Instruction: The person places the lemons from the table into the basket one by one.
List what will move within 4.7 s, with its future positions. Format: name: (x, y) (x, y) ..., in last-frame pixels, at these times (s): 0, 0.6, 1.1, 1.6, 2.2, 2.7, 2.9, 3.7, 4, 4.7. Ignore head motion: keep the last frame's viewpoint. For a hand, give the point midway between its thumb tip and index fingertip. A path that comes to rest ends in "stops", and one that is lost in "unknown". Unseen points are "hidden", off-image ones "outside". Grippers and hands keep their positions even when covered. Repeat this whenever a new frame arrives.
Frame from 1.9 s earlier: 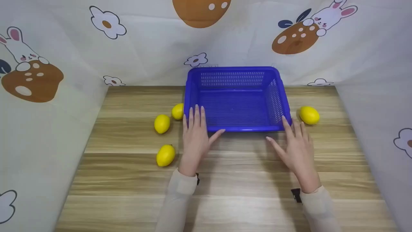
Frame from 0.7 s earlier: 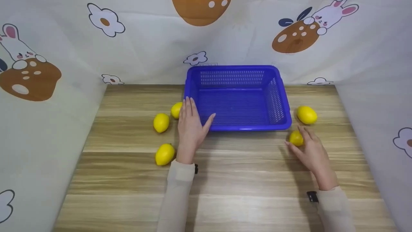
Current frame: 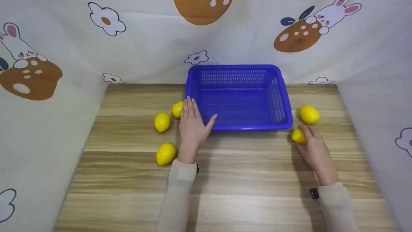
yellow lemon: (299, 135) (299, 135) (300, 135) (302, 134) (305, 133) (308, 127) (308, 124) (302, 114) (300, 113) (296, 105)
right hand: (295, 137) (295, 136) (296, 136) (299, 135) (302, 133) (304, 127) (303, 124) (296, 114) (293, 113) (290, 106)

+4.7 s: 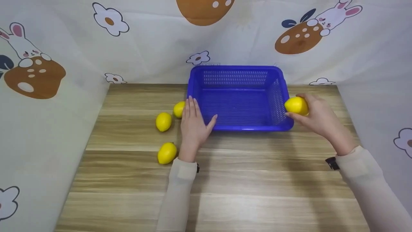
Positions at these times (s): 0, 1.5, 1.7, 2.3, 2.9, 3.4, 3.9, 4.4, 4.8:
yellow lemon: (297, 106) (281, 95) (280, 94) (271, 102) (263, 102) stops
right hand: (290, 107) (275, 97) (272, 96) (271, 93) (273, 95) (278, 98) (282, 100) (287, 104) (292, 106)

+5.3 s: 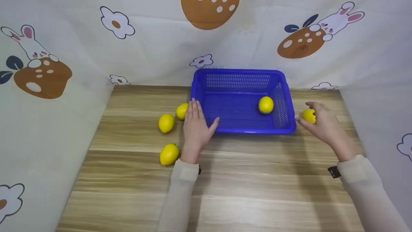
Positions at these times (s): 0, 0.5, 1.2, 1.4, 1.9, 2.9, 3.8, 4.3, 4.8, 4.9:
right hand: (300, 112) (305, 115) (308, 117) (309, 117) (312, 117) (310, 116) (307, 115) stops

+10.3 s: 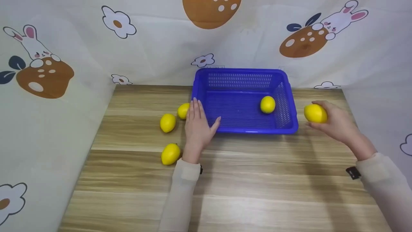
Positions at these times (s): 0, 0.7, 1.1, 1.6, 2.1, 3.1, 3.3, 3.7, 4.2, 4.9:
yellow lemon: (315, 113) (311, 110) (308, 108) (304, 106) (298, 105) (290, 103) (287, 103) (285, 103) (282, 104) (217, 92)
right hand: (308, 115) (303, 112) (301, 110) (296, 109) (291, 107) (284, 104) (282, 106) (279, 106) stops

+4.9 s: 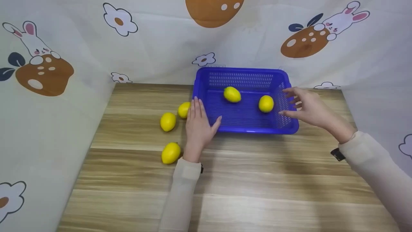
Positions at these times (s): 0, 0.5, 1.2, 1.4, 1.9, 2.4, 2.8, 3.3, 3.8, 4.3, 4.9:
right hand: (279, 104) (280, 106) (281, 107) (281, 108) (281, 111) (280, 113) (279, 114) (279, 115) (280, 115) (279, 115) (275, 113)

